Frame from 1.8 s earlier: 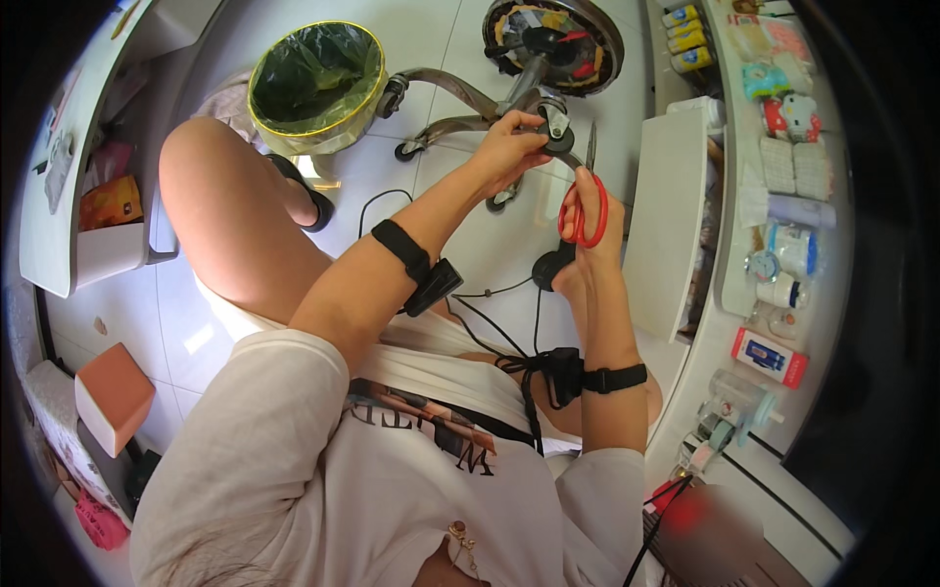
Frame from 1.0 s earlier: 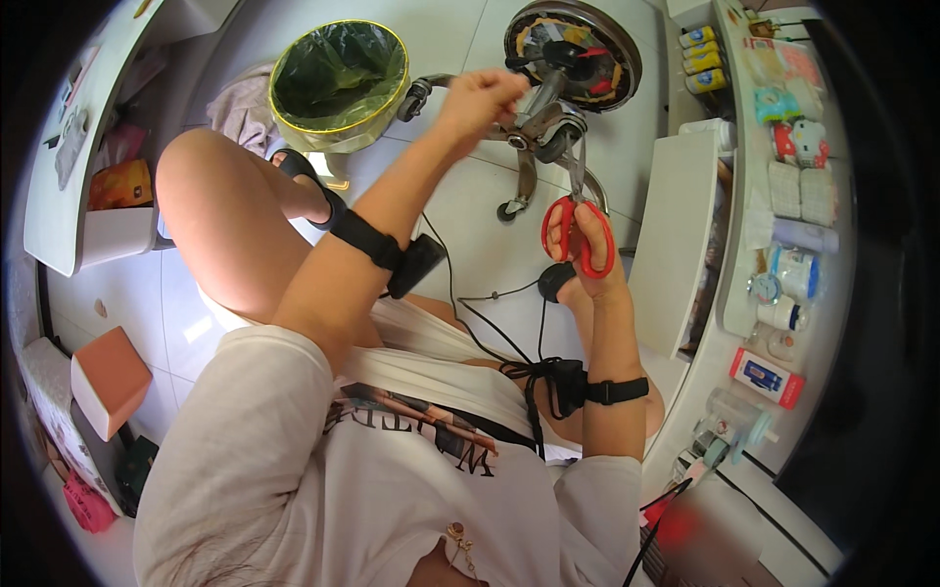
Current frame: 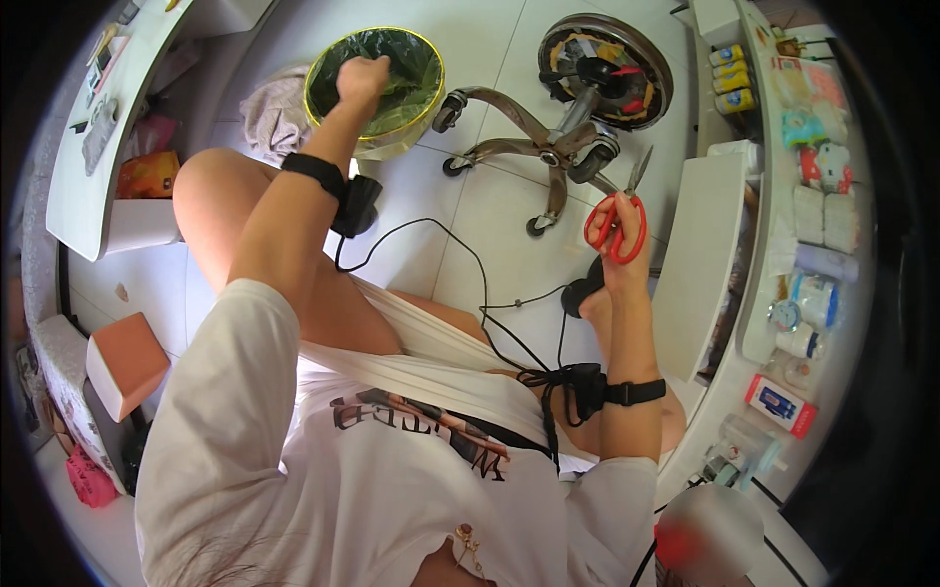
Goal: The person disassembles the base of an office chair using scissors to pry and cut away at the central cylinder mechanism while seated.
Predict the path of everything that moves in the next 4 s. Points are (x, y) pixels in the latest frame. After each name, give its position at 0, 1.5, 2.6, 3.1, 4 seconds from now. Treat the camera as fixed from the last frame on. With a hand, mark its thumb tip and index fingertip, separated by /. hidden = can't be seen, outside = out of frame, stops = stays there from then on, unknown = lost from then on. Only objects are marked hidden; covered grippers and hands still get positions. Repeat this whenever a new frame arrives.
red-handled scissors: (624, 207) (621, 174) (633, 176) (623, 171) (641, 176)
chrome swivel stool with caster wheels: (574, 120) (618, 130) stops
left hand: (390, 62)/(378, 69) (586, 153)/(600, 171) (581, 140)/(597, 167) (583, 136)/(606, 171) (580, 135)/(586, 175)
right hand: (624, 193)/(606, 209) (611, 174)/(624, 170) (610, 173)/(623, 171) (607, 172)/(620, 169) (616, 164)/(620, 173)

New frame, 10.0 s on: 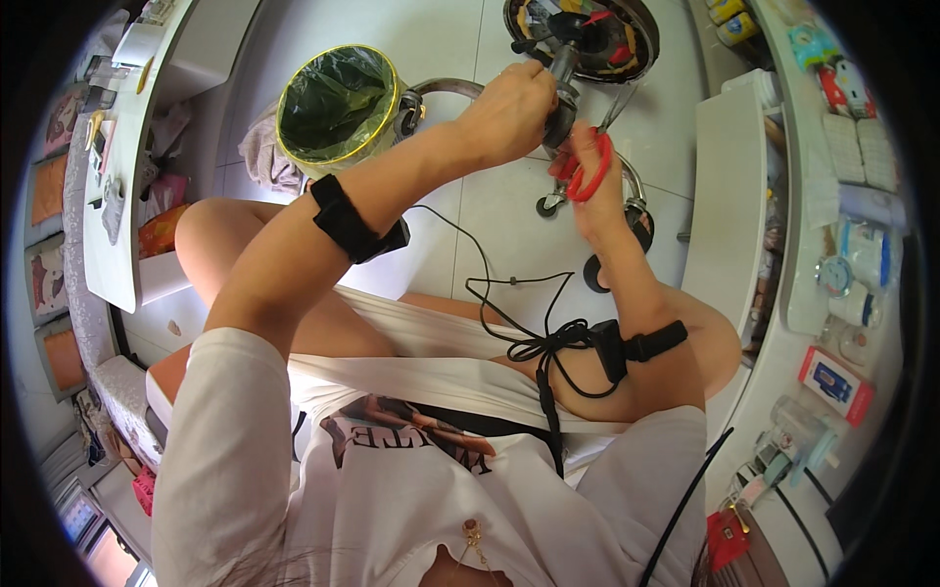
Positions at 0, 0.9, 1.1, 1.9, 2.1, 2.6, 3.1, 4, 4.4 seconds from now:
right hand: (564, 128)/(571, 139) (551, 132)/(577, 136) (542, 142)/(572, 138) (558, 135)/(580, 138) (561, 134)/(577, 139) (563, 128)/(579, 139) stops

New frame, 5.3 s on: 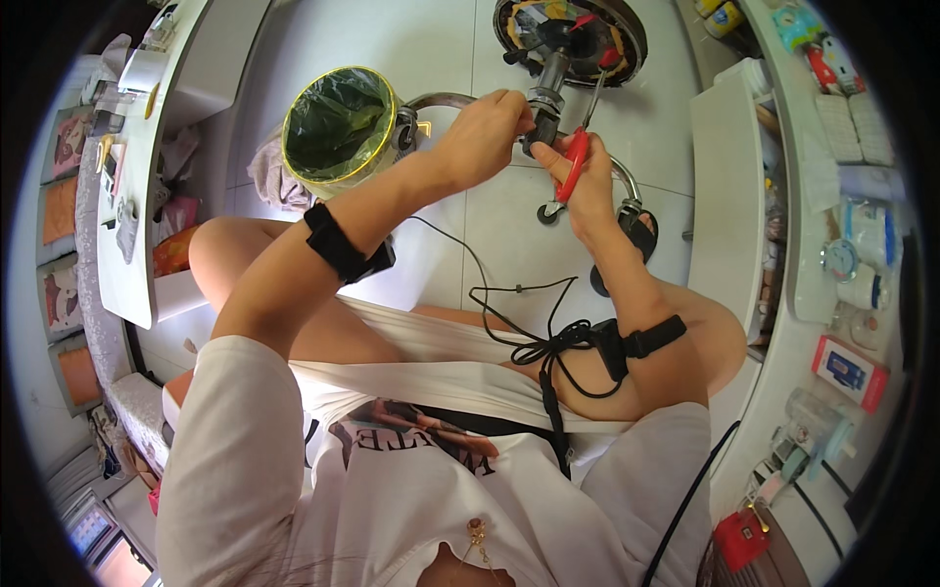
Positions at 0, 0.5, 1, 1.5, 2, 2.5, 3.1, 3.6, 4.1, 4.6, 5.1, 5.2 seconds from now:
right hand: (534, 145)/(562, 141) (548, 131)/(562, 144) (559, 122)/(566, 140) (551, 130)/(569, 143) (533, 136)/(561, 141) (553, 131)/(559, 147) (547, 137)/(562, 148) (552, 135)/(560, 150) (542, 145)/(564, 148) (543, 140)/(555, 142) (535, 147)/(554, 144) (549, 134)/(560, 141)

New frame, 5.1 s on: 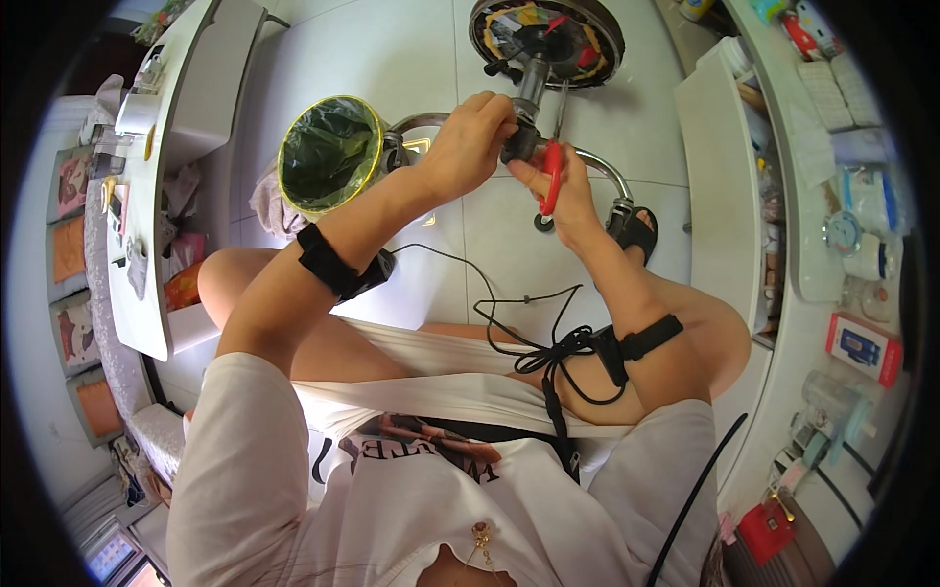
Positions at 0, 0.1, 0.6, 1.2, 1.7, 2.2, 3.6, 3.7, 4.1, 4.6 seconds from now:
chrome swivel stool with caster wheels: (527, 97) (526, 96) (525, 98) (525, 100) (520, 98) (503, 100) (504, 100) (503, 100) (509, 98) (518, 96)
left hand: (506, 128)/(504, 122) (508, 128)/(504, 123) (513, 134)/(498, 135) (502, 136)/(488, 141) (375, 113)/(370, 120) (322, 143)/(318, 145) (318, 151)/(297, 139) (315, 149)/(296, 140) (399, 111)/(395, 94) (498, 155)/(510, 135)
right hand: (514, 159)/(534, 153) (525, 144)/(539, 150) (528, 144)/(537, 158) (511, 154)/(539, 150) (517, 159)/(544, 154) (529, 162)/(551, 158) (526, 160)/(549, 157) (525, 160)/(549, 157) (521, 159)/(546, 157) (528, 151)/(548, 158)

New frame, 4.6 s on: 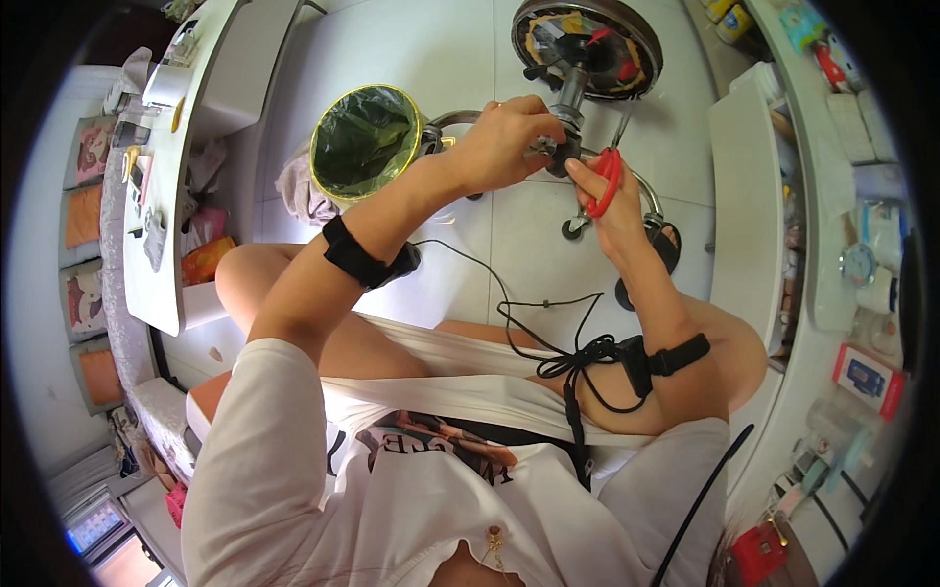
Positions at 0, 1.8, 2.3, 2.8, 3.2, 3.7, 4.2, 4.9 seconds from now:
left hand: (544, 158)/(558, 140) (530, 154)/(536, 147) (528, 162)/(523, 158) (548, 157)/(545, 159) (541, 157)/(539, 163) (537, 154)/(536, 164) (546, 169)/(538, 181) (541, 146)/(541, 152)
right hand: (574, 158)/(591, 167) (562, 154)/(583, 166) (573, 144)/(565, 160) (577, 143)/(568, 162) (573, 145)/(570, 166) (550, 161)/(577, 165) (557, 155)/(582, 158) (586, 152)/(601, 162)

